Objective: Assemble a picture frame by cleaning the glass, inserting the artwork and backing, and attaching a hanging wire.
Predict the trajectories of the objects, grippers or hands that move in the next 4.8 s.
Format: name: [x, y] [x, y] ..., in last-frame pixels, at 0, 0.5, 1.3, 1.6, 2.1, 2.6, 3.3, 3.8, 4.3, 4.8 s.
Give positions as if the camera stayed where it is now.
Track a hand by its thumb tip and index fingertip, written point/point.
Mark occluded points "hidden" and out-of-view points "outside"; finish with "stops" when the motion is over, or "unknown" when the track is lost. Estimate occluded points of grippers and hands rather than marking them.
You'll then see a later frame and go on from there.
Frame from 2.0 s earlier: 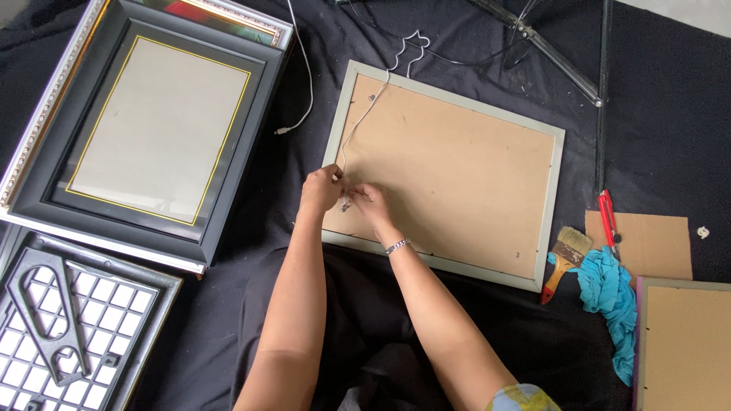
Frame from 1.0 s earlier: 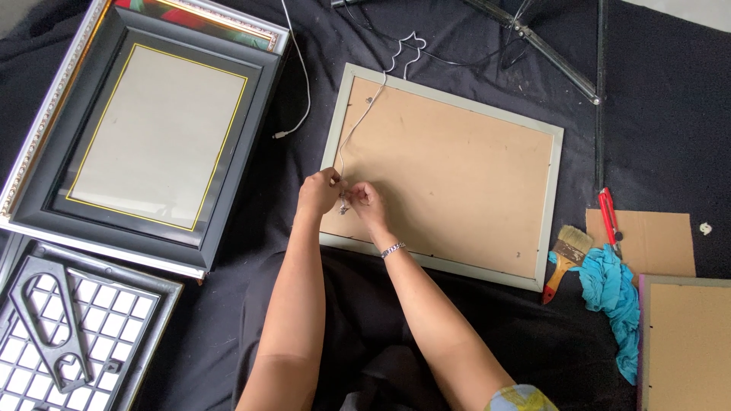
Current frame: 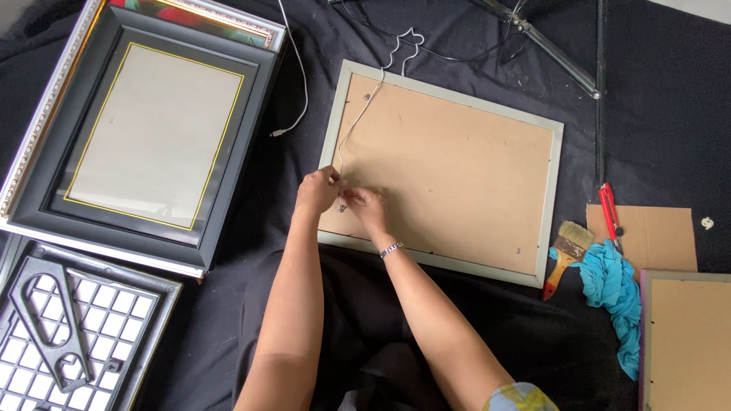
left hand: [345, 184]/[340, 182] [343, 184]/[339, 182] [341, 203]/[343, 184] [341, 203]/[341, 186] [332, 198]/[336, 196] [339, 197]/[334, 195] [329, 191]/[327, 188] [341, 192]/[338, 186] [339, 175]/[339, 172] [345, 167]/[343, 167]
right hand: [342, 199]/[342, 192] [340, 199]/[341, 193] [347, 199]/[347, 194] [347, 198]/[350, 196] [345, 197]/[342, 196] [346, 194]/[342, 189] [335, 180]/[331, 180] [349, 175]/[344, 176] [345, 177]/[343, 178] [338, 178]/[337, 179]

